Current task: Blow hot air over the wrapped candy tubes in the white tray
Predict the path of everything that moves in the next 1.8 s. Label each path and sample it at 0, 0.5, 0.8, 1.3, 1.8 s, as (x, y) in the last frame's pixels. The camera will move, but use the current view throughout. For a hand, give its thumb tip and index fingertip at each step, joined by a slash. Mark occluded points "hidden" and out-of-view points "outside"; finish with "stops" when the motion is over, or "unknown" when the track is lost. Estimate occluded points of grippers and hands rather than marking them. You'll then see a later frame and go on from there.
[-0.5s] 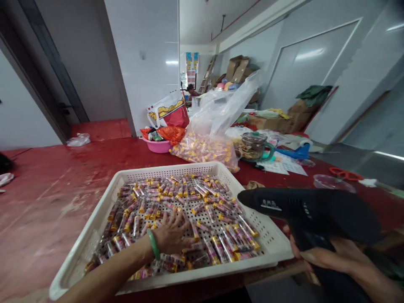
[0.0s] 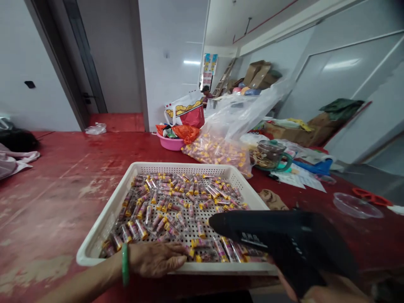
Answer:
black heat gun: (286, 228) (246, 230) (218, 196) (238, 170) (288, 195)
bunch of wrapped candy tubes with yellow caps: (165, 234) (148, 234) (140, 234) (144, 232) (162, 225)
left hand: (188, 261)/(193, 264) (140, 254)/(151, 247) (141, 247)/(140, 257) (140, 244)/(147, 241) (160, 236)/(171, 228)

